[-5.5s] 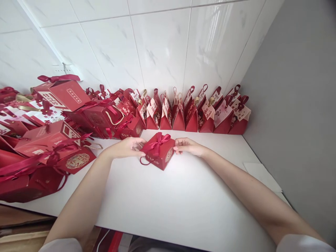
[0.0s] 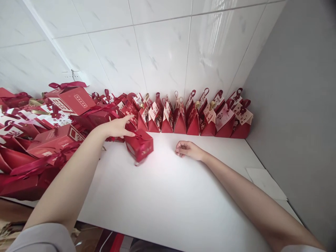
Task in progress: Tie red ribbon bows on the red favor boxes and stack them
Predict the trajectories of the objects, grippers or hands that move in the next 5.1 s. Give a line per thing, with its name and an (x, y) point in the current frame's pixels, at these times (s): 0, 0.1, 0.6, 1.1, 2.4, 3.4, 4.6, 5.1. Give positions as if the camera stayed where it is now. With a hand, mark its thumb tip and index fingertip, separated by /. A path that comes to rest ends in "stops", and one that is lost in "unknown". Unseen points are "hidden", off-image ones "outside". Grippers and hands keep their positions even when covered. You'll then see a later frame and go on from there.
red hexagonal favor box with ribbon bow and floral border: (140, 146) (151, 156) (170, 172) (170, 172) (155, 165) (156, 164) (161, 165) (160, 163)
left hand: (135, 134)/(134, 115) (138, 136)/(136, 121) (156, 152)/(161, 146) (159, 179)/(158, 170) (146, 158)/(149, 157) (149, 172)/(148, 160) (160, 160)/(161, 159) (158, 157)/(156, 159)
right hand: (176, 151)/(178, 152) (176, 151)/(178, 152) (176, 151)/(178, 151) (177, 145)/(180, 146) (157, 190)/(160, 189) (164, 171)/(168, 178) (173, 150)/(169, 149) (174, 158)/(177, 155)

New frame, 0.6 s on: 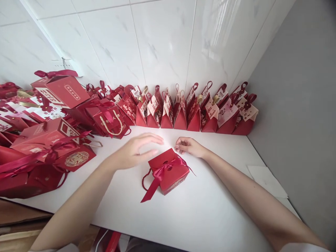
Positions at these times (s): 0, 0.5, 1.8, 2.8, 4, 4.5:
red hexagonal favor box with ribbon bow and floral border: (169, 171) (169, 171) (153, 162) (154, 161) (159, 163) (158, 160)
left hand: (154, 149)/(159, 143) (157, 178)/(156, 168) (143, 155)/(146, 154) (146, 170)/(146, 157) (159, 158)/(159, 157) (156, 154)/(154, 156)
right hand: (175, 147)/(177, 148) (177, 141)/(179, 142) (155, 190)/(158, 188) (163, 169)/(166, 177) (173, 148)/(168, 146) (173, 156)/(176, 152)

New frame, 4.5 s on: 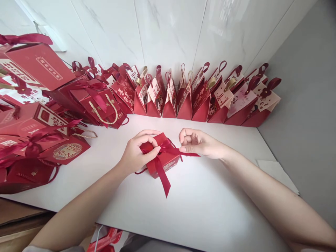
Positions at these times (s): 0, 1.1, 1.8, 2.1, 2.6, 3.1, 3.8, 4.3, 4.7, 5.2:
left hand: (159, 148)/(156, 150) (154, 181)/(161, 131) (153, 175)/(166, 136) (153, 160)/(160, 144) (153, 152)/(152, 153) (151, 156)/(154, 152) (155, 155)/(150, 160) (159, 147)/(153, 159) (163, 162)/(151, 159) (163, 163)/(153, 159)
right hand: (180, 151)/(183, 146) (178, 141)/(179, 143) (175, 153)/(179, 155) (175, 153)/(179, 154) (174, 152)/(179, 159) (174, 145)/(179, 155) (174, 148)/(180, 156) (174, 150)/(180, 158) stops

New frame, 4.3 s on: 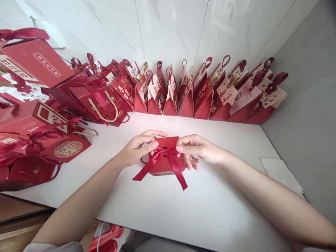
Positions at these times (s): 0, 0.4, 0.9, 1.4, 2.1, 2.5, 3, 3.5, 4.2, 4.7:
red hexagonal favor box with ribbon bow and floral border: (166, 155) (166, 156) (166, 155) (167, 155) (167, 155) (168, 157) (168, 158) (169, 160) (171, 162) (170, 163)
left hand: (160, 145)/(154, 157) (164, 160)/(152, 157) (164, 161)/(154, 157) (163, 163)/(153, 154) (159, 156)/(154, 156) (157, 151)/(155, 156) (161, 156)/(157, 162) (162, 162)/(155, 168) (154, 160)/(161, 153) (163, 160)/(151, 166)
right hand: (175, 148)/(181, 156) (173, 147)/(181, 155) (173, 148)/(183, 155) (175, 142)/(182, 154) (174, 148)/(181, 153) (176, 148)/(180, 153) (175, 149)/(177, 153) (172, 149)/(177, 155) (180, 152)/(188, 161) (179, 157)/(186, 163)

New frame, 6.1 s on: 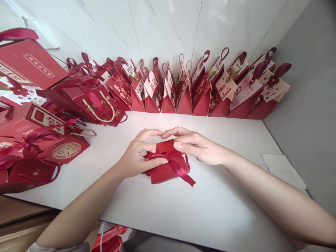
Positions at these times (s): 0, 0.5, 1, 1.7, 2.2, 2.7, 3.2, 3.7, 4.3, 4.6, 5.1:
red hexagonal favor box with ribbon bow and floral border: (167, 161) (170, 156) (168, 144) (162, 133) (174, 127) (176, 127) (169, 123) (170, 123) (171, 124) (163, 121) (175, 123)
left hand: (164, 159)/(150, 163) (163, 160)/(156, 156) (163, 160)/(160, 126) (162, 149)/(150, 118) unknown
right hand: (175, 146)/(179, 161) (179, 130)/(169, 141) (187, 130)/(175, 122) (179, 144)/(175, 117) (181, 141)/(184, 110) (182, 138)/(186, 107) (179, 136)/(174, 124) (180, 134)/(174, 126) (180, 134)/(174, 123) (185, 129)/(174, 123) (182, 126)/(179, 115)

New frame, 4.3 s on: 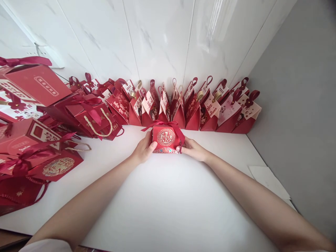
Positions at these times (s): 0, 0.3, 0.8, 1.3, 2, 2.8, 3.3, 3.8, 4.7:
red hexagonal favor box with ribbon bow and floral border: (167, 139) (160, 136) (171, 138) (168, 135) (168, 135) (168, 136) (169, 136) (169, 137) (161, 133)
left hand: (156, 141)/(156, 131) (142, 133)/(157, 131) (155, 137)/(159, 127) (158, 140)/(160, 132) (158, 139)/(160, 132) (152, 135)/(168, 145) (154, 136)/(168, 145) (154, 136)/(168, 145) (149, 132)/(164, 137)
right hand: (176, 149)/(170, 138) (180, 144)/(170, 138) (177, 141)/(175, 131) (179, 141)/(175, 130) (179, 141)/(174, 130) (183, 136)/(176, 140) (185, 132)/(177, 141) (184, 132)/(177, 141) (184, 138)/(182, 135)

